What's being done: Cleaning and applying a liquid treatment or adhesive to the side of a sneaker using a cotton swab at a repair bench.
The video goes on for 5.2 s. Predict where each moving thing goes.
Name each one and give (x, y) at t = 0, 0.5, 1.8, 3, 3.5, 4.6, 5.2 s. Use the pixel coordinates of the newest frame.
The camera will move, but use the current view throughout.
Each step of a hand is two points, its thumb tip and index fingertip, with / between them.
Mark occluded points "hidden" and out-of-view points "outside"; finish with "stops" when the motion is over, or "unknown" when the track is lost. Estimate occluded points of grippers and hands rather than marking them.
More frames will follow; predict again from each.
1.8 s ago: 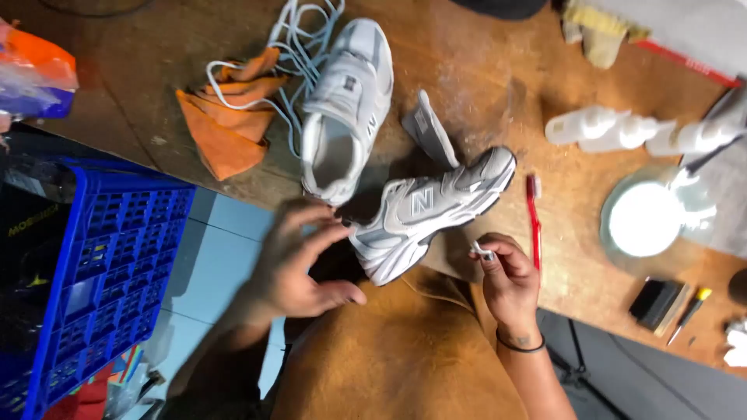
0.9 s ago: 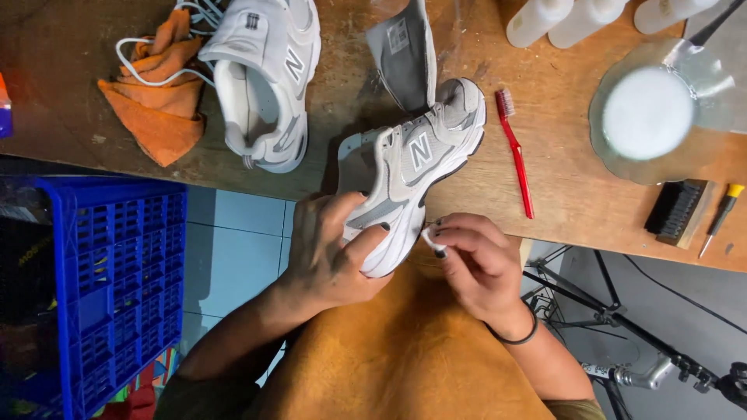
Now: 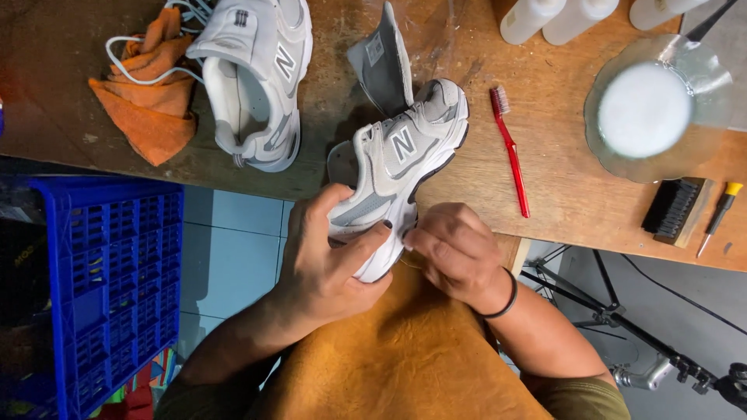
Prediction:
white and grey sneaker: (397, 169) (387, 172) (383, 173) (377, 168) (374, 168) (354, 205) (356, 216)
small white cotton wad: (407, 239) (392, 253) (383, 264) (381, 243) (382, 240) (404, 197) (424, 176)
left hand: (386, 251)/(386, 230) (375, 252)/(375, 226) (381, 246)/(370, 223) (361, 250)/(359, 221) (361, 254)/(357, 226) (336, 292)/(336, 251) (316, 300)/(329, 267)
right hand: (411, 247)/(404, 241) (413, 283)/(395, 247) (401, 276)/(385, 260) (404, 245)/(381, 238) (402, 238)/(380, 236) (415, 216)/(403, 203) (439, 196)/(426, 181)

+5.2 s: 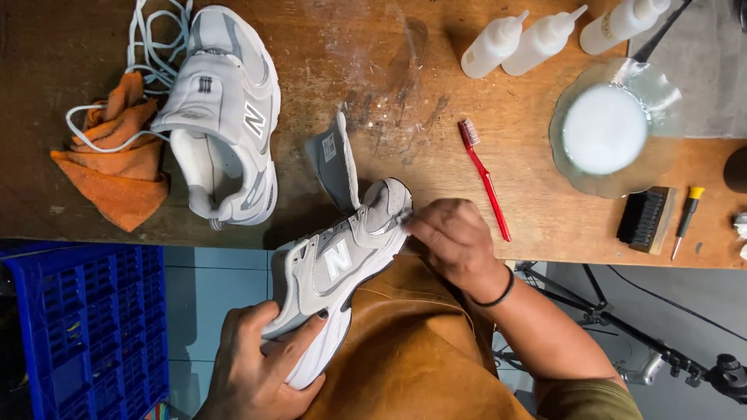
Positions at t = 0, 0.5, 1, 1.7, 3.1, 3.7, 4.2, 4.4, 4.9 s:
white and grey sneaker: (341, 268) (340, 265) (330, 266) (336, 263) (413, 283) (462, 267) (457, 265) (458, 269) (464, 267)
small white cotton wad: (404, 219) (406, 212) (405, 198) hidden (463, 312) (509, 300) (503, 311) stops
left hand: (309, 354)/(319, 322) (306, 357)/(317, 316) (295, 354)/(300, 312) (306, 347)/(308, 309) (452, 320)/(430, 295) (484, 300)/(477, 294) (491, 301)/(468, 299) (482, 304)/(460, 314) (481, 319)/(460, 328)
right hand: (421, 238)/(407, 223) (418, 226)/(404, 214) (422, 206)/(409, 199) (404, 253)/(392, 246) (482, 318)/(465, 318) (539, 335)/(510, 305) (538, 348)/(500, 313) (536, 339)/(499, 308) (495, 370)/(491, 333)

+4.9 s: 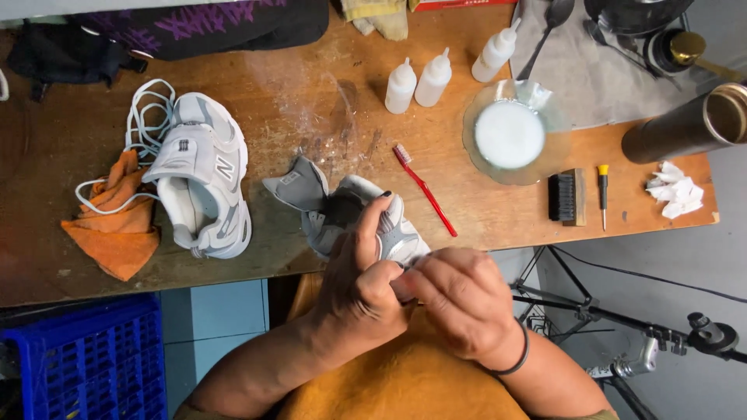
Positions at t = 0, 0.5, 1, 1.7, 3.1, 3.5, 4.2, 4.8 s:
white and grey sneaker: (379, 226) (376, 248) (378, 246) (414, 235) (382, 244) (381, 248) (378, 245) (373, 246)
small white cotton wad: (421, 259) (427, 265) (429, 275) (470, 238) (421, 259) hidden hidden hidden
left hand: (405, 269)/(382, 272) (412, 282)/(356, 284) (413, 274)/(374, 274) (437, 275)/(416, 258) (413, 287)/(402, 237) (403, 289)/(393, 256) (397, 284)/(387, 243) (389, 281)/(381, 244)
right hand: (413, 299)/(409, 274) (436, 272)/(429, 268) (460, 290)/(434, 283) (476, 249)/(474, 244) (429, 270)/(415, 265) (440, 305)/(418, 278) (441, 300)/(420, 274) (438, 283)/(411, 272)

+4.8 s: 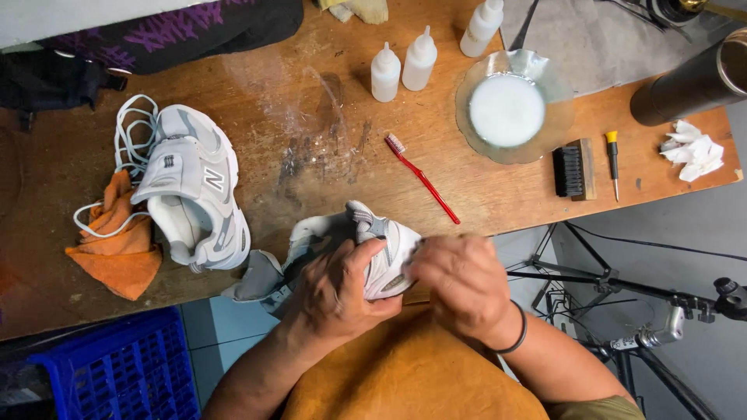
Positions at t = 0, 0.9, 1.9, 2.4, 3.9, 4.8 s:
white and grey sneaker: (369, 245) (372, 271) (361, 259) (347, 249) (351, 246) (350, 242)
small white cotton wad: hidden (429, 250) (397, 275) (374, 264) (385, 228) (386, 225)
left hand: (390, 278)/(376, 243) (398, 303)/(374, 280) (382, 288)/(361, 238) (376, 283)/(353, 212) (378, 269)/(358, 204) (378, 267)/(357, 202)
right hand: (436, 280)/(409, 269) (451, 253)/(432, 252) (423, 302)/(406, 285) (391, 287)/(376, 278) (403, 231)/(385, 234) (401, 225)/(389, 227)

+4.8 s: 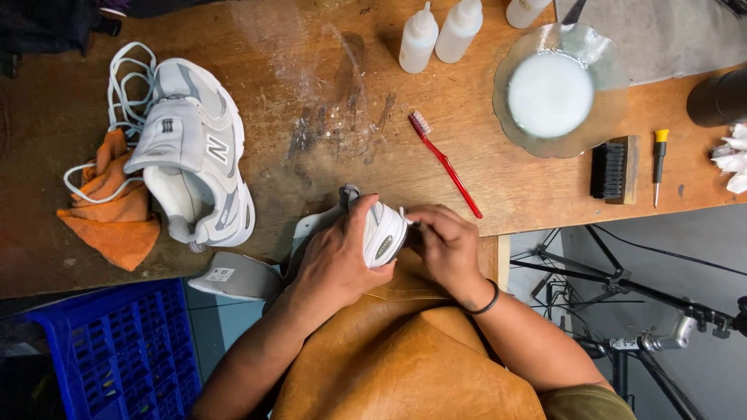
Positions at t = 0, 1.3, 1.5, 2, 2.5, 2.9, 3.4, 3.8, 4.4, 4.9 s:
white and grey sneaker: (364, 231) (361, 225) (362, 226) (357, 221) (353, 223) (349, 227) (351, 226) (357, 223) (363, 208) (357, 212)
small white cotton wad: (404, 216) (404, 225) (405, 201) (393, 208) (380, 216) (356, 248) (373, 236) (386, 227) (376, 228) (348, 250)
left hand: (392, 259)/(374, 187) (391, 252)/(373, 181) (390, 254)/(372, 184) (386, 255)/(370, 181) (370, 299)/(343, 198) (348, 281)/(330, 211) (358, 281)/(337, 216) (360, 276)/(339, 210) (371, 261)/(343, 193) (353, 284)/(326, 214)
right hand: (420, 217)/(407, 219) (411, 217)/(399, 227) (415, 198)/(409, 204) (380, 232)/(370, 234) (388, 216)/(377, 216) (365, 251)/(359, 252) (368, 257)/(359, 255) (392, 231)/(388, 230) (388, 240)/(375, 239) (360, 249)/(347, 256)

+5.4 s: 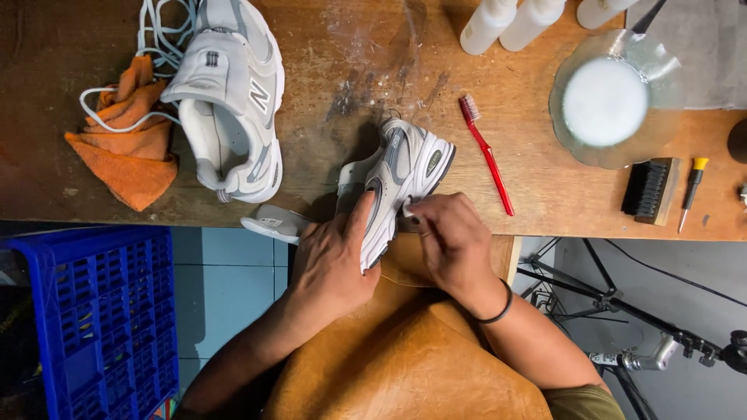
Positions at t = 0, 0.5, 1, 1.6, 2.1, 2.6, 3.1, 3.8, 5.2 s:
white and grey sneaker: (391, 187) (390, 191) (389, 189) (397, 186) (408, 178) (406, 194) (426, 200) (422, 196) (377, 50)
small white cotton wad: (407, 208) (409, 212) (411, 210) (394, 228) (398, 237) (410, 252) (431, 293) (448, 252) (480, 235)
left hand: (377, 262)/(375, 180) (374, 263)/(371, 182) (370, 261)/(366, 181) (377, 260)/(375, 181) (400, 259)/(388, 171) (383, 268)/(377, 240) (406, 282)/(414, 233) (418, 269)/(404, 228) (382, 161)/(387, 119)
right hand: (419, 212)/(410, 213) (418, 215)/(412, 216) (419, 213)/(414, 212) (395, 239)/(391, 236) (405, 252)/(395, 239) (424, 252)/(413, 254) (443, 344)/(432, 302) (474, 256)/(448, 255) (488, 233)/(488, 236)

